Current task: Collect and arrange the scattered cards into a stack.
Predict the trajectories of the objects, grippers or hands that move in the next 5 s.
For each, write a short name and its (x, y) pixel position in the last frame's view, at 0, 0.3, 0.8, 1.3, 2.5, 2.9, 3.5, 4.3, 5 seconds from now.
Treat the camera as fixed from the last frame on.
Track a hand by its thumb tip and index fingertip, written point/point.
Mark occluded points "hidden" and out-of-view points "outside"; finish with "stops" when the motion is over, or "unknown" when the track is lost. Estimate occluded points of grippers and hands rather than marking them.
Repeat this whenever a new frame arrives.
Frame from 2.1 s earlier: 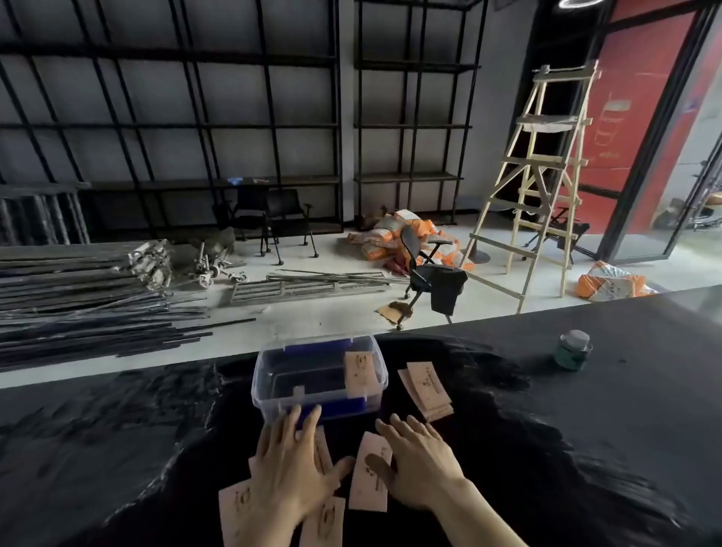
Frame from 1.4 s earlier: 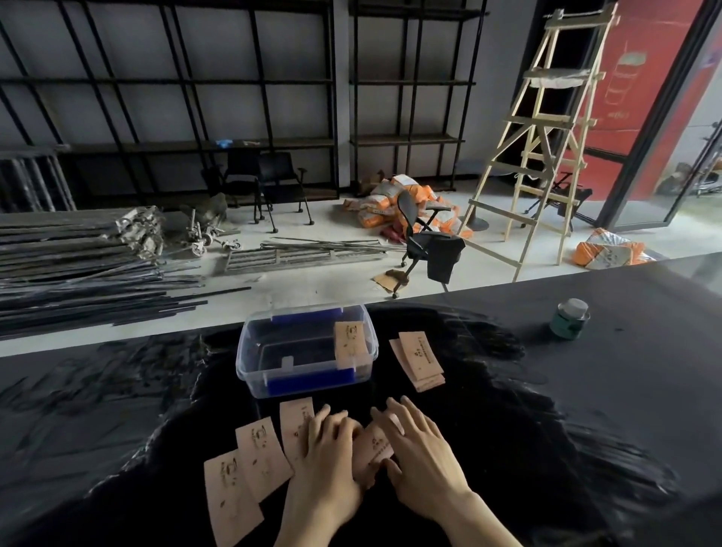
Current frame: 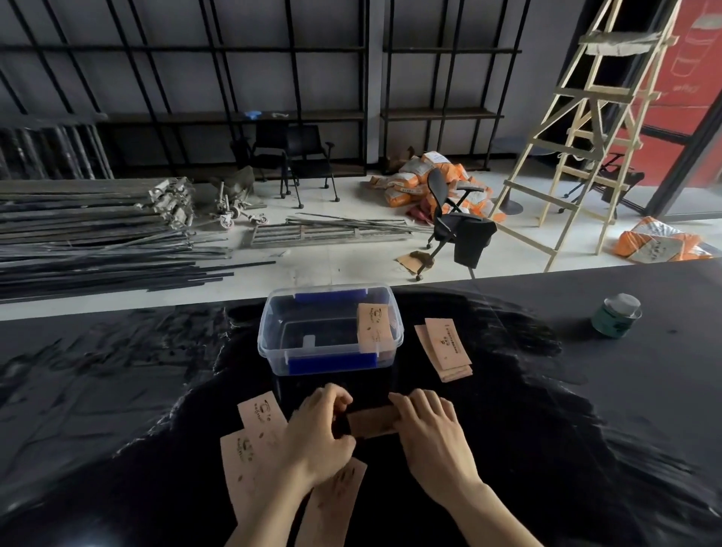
stack of tan printed cards: (375, 422) (373, 417) (382, 422) (361, 416) (351, 416) (355, 406) (305, 429) (326, 422) (332, 415)
tan printed card: (334, 500) (331, 496) (332, 392) hidden hidden hidden hidden hidden hidden
tan printed card: (263, 420) (263, 420) (263, 420) (263, 420) (316, 402) hidden hidden hidden hidden
left hand: (353, 439)/(356, 401) (344, 497)/(335, 432) (333, 397)/(339, 371) (354, 420)/(356, 387) (322, 413)/(328, 384) (342, 403)/(356, 383) (260, 451)/(212, 427) (309, 404)/(308, 389) (321, 428)/(335, 400)
right hand: (400, 439)/(393, 400) (395, 433)/(392, 399) (398, 425)/(403, 414) (383, 432)/(384, 400) (362, 435)/(365, 406) (362, 425)/(365, 368) (323, 429)/(327, 409) (317, 440)/(319, 383) (350, 421)/(337, 398)

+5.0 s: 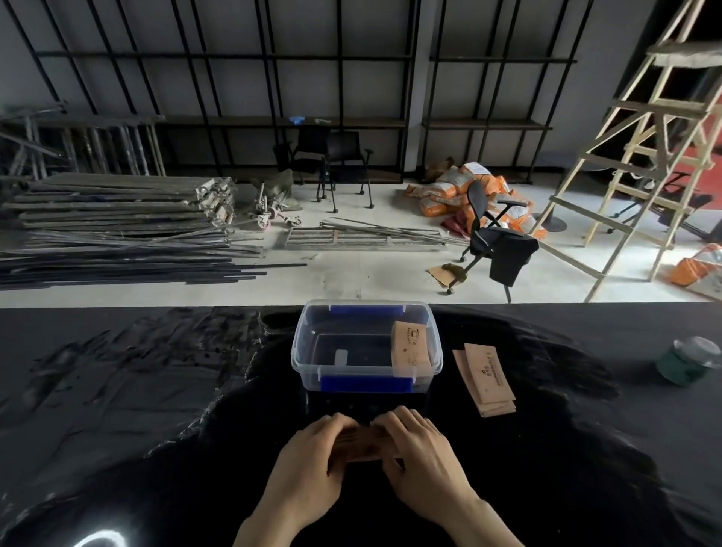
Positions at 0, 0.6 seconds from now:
stack of tan printed cards: (363, 443) (485, 398)
left hand: (350, 455)/(366, 427) (476, 399)/(467, 396)
right hand: (381, 451)/(368, 424) (488, 413)/(496, 394)

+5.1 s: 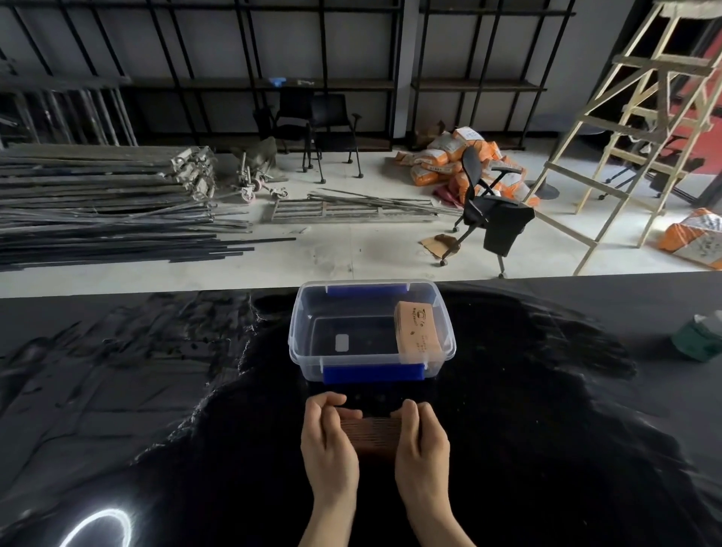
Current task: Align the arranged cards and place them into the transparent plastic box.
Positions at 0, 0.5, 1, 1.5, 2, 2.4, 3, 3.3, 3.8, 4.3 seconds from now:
clear plastic box with blue latches: (371, 330) (371, 330) (371, 330) (371, 330) (373, 332) (371, 383) (363, 377) stops
stack of tan printed cards: (371, 436) (372, 434) (375, 428) (357, 375) (314, 363) (323, 349) (374, 369) (380, 378) (381, 377) (385, 375)
left hand: (326, 412)/(346, 404) (340, 397)/(347, 387) (369, 449)/(377, 402) (359, 382)/(356, 374) (315, 357)/(312, 354) (324, 346)/(319, 343) (381, 361)/(346, 359) (385, 371)/(343, 359) (388, 372)/(372, 374) (393, 373)/(373, 367)
right hand: (409, 405)/(394, 425) (410, 401)/(394, 420) (406, 388)/(395, 392) (367, 383)/(370, 359) (352, 389)/(360, 338) (353, 471)/(357, 406) (465, 390)/(477, 352) (462, 388)/(476, 354) (459, 390)/(478, 354) (456, 392)/(476, 355)

